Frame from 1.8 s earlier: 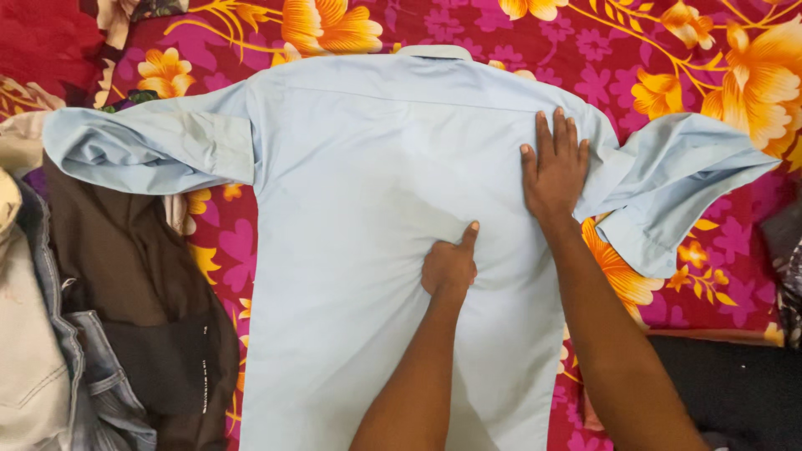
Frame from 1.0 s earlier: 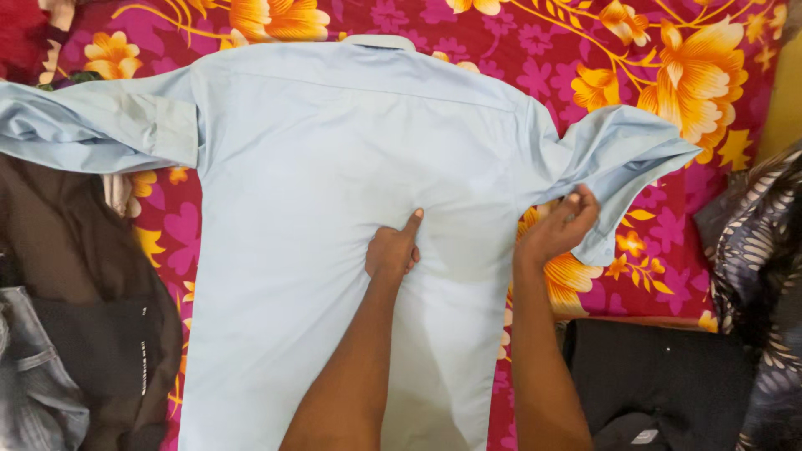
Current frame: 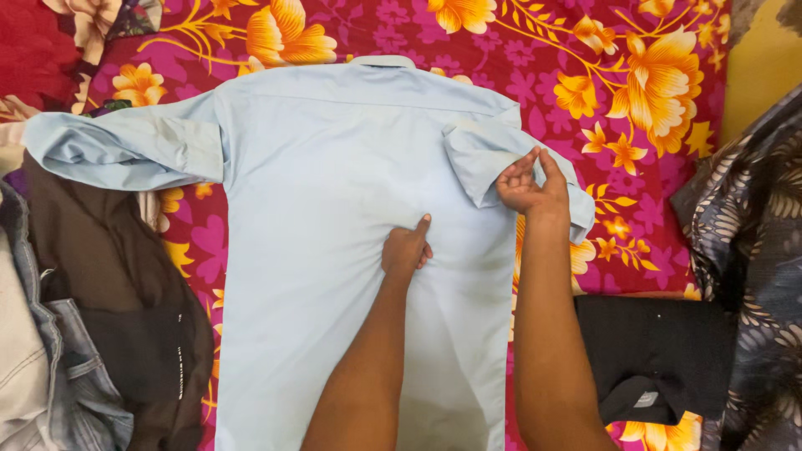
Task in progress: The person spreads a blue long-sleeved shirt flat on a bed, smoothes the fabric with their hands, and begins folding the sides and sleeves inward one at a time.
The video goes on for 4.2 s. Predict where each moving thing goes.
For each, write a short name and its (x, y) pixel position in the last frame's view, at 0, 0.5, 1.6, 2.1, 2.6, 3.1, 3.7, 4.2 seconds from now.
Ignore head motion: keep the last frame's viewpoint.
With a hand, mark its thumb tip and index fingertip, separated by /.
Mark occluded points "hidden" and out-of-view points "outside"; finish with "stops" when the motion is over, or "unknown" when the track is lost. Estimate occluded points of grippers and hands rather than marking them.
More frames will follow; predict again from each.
light blue long-sleeved shirt: (366, 261) (363, 262) (357, 267) (358, 263) (353, 263) (358, 265) (355, 254) (346, 257)
left hand: (428, 215)/(426, 255) (426, 218)/(425, 257) (428, 131)/(421, 126) (438, 102)/(418, 86) (490, 98)/(480, 98) (379, 116)/(357, 105) (422, 108)/(409, 84) (429, 99)/(414, 91)
right hand: (547, 150)/(535, 155) (553, 164)/(546, 172) (491, 211)/(498, 200) (491, 215)/(493, 200) (493, 215)/(496, 208) (467, 210)/(476, 189) (401, 213)/(410, 199) (421, 210)/(431, 180)

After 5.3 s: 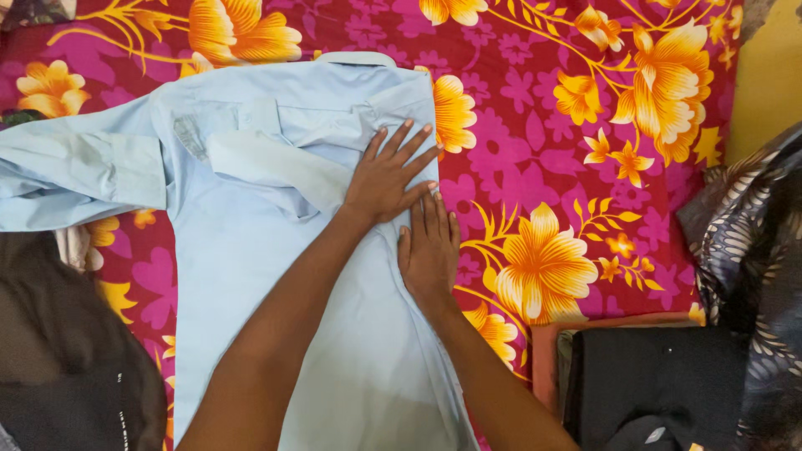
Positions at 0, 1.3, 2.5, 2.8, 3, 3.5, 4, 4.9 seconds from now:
light blue long-sleeved shirt: (321, 288) (310, 290) (311, 287) (310, 284) (312, 282) (313, 284) (308, 281) (303, 290)
left hand: (432, 183)/(439, 142) (385, 306)/(378, 316) (382, 291)/(362, 252) (380, 286)/(362, 247) (380, 285)/(364, 246) (376, 283)/(363, 246) (373, 283)/(364, 247) (364, 286)/(359, 255)
right hand: (404, 228)/(419, 196) (385, 182)/(399, 141) (405, 170)/(420, 133) (403, 111)/(417, 74) (405, 102)/(419, 65) (375, 270)/(398, 225) (367, 235)/(381, 196) (400, 344)/(400, 310)

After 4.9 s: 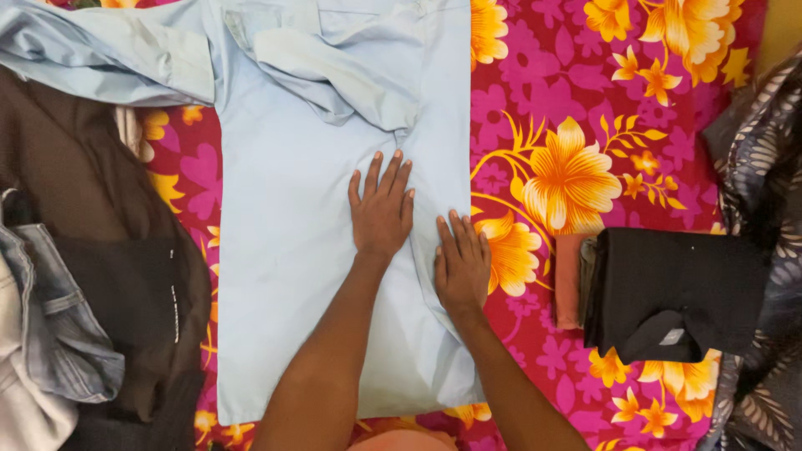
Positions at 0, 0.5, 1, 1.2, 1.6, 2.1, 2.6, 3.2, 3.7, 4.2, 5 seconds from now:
light blue long-sleeved shirt: (353, 190) (354, 188) (349, 194) (353, 191) (352, 180) (349, 195) (349, 218) (350, 209) (352, 212) (347, 218) (344, 188)
left hand: (410, 189)/(407, 159) (433, 296)/(419, 290) (414, 334)/(417, 343) (425, 335)/(422, 353) (407, 346)/(405, 353) (426, 370)/(413, 366) (417, 391)/(398, 386) (418, 397)/(412, 390) (409, 372)/(403, 338) (370, 393)/(323, 353) (418, 338)/(410, 301)
right hand: (441, 246)/(442, 214) (445, 252)/(444, 222) (456, 277)/(477, 248) (461, 319)/(467, 304) (467, 333)/(464, 326) (454, 401)/(466, 380) (452, 419)/(477, 400) (460, 402)/(459, 393) (413, 347)/(414, 320) (449, 363)/(470, 326) (419, 295)/(427, 260)

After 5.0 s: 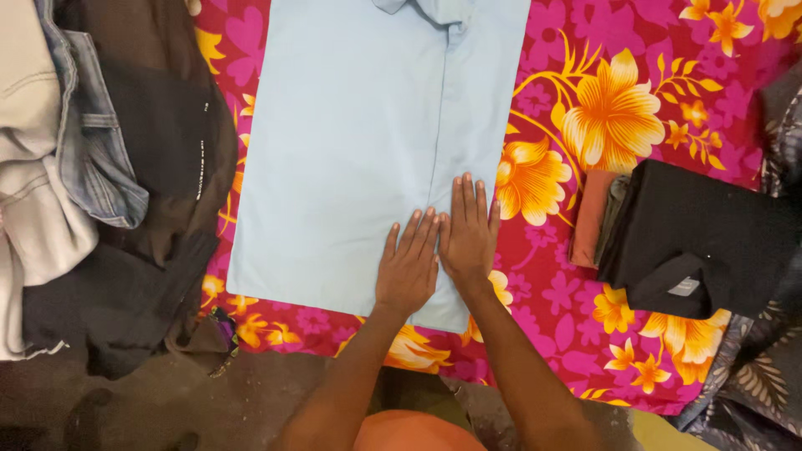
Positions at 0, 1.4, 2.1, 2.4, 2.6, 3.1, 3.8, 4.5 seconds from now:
light blue long-sleeved shirt: (393, 85) (400, 101) (405, 89) (404, 88) (403, 88) (407, 89) (403, 85) (402, 77)
left hand: (435, 257)/(435, 217) (466, 92)/(465, 56) (468, 87)/(467, 53) (466, 85)/(463, 51) (459, 84)/(462, 49) (453, 78)/(449, 48) outside outside
right hand: (444, 215)/(460, 180) (518, 52)/(543, 22) outside outside outside (471, 59)/(499, 26) (470, 51)/(499, 18) (471, 50)/(498, 18)

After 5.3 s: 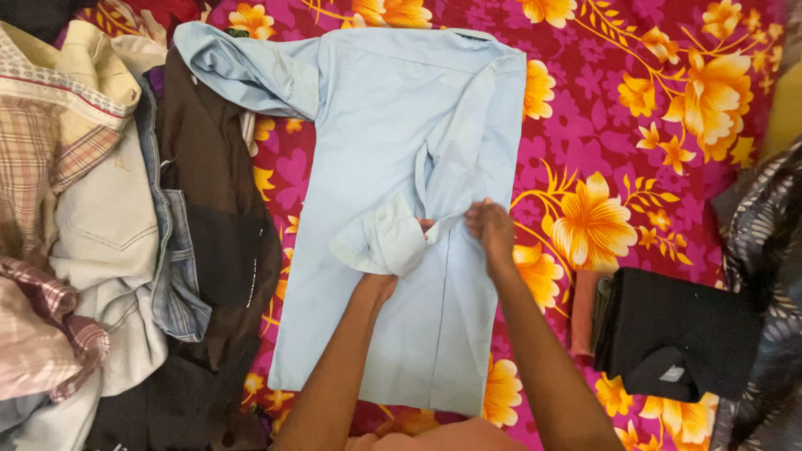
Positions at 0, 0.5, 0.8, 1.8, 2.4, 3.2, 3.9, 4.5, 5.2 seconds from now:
light blue long-sleeved shirt: (407, 208) (411, 211) (410, 201) (415, 212) (407, 201) (412, 191) (406, 196) (409, 190) (417, 186)
left hand: (429, 250)/(423, 226) (414, 295)/(410, 277) (412, 301)/(416, 294) (434, 332)/(430, 335) (430, 361)/(418, 340) (429, 288)/(415, 280) (421, 195)/(424, 210) (421, 145)/(421, 150) (421, 146)/(414, 139)
right hand: (488, 199)/(473, 206) (452, 283)/(450, 278) (445, 301)/(450, 310) (474, 343)/(468, 336) (468, 354)/(478, 358) (488, 286)/(493, 282) (497, 200)/(498, 217) (513, 112)/(509, 124) (513, 62)/(526, 47)

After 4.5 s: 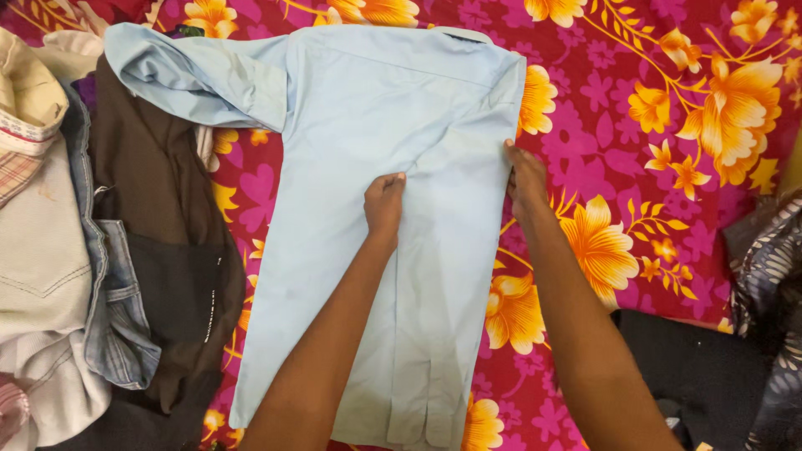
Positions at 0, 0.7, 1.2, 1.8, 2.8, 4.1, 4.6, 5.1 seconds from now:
left hand: (402, 177)/(403, 179) (401, 181)/(394, 173) (448, 200)/(429, 161) (433, 191)/(422, 162) (427, 188)/(422, 158) (425, 190)/(421, 158) (429, 186)/(423, 157) (420, 223)/(406, 189)
right hand: (507, 143)/(503, 154) (509, 88)/(524, 70) (447, 156)/(463, 121) (459, 100)/(482, 70) (455, 153)/(484, 123) (436, 140)/(457, 113) (466, 225)/(489, 200) (468, 223)/(486, 196)

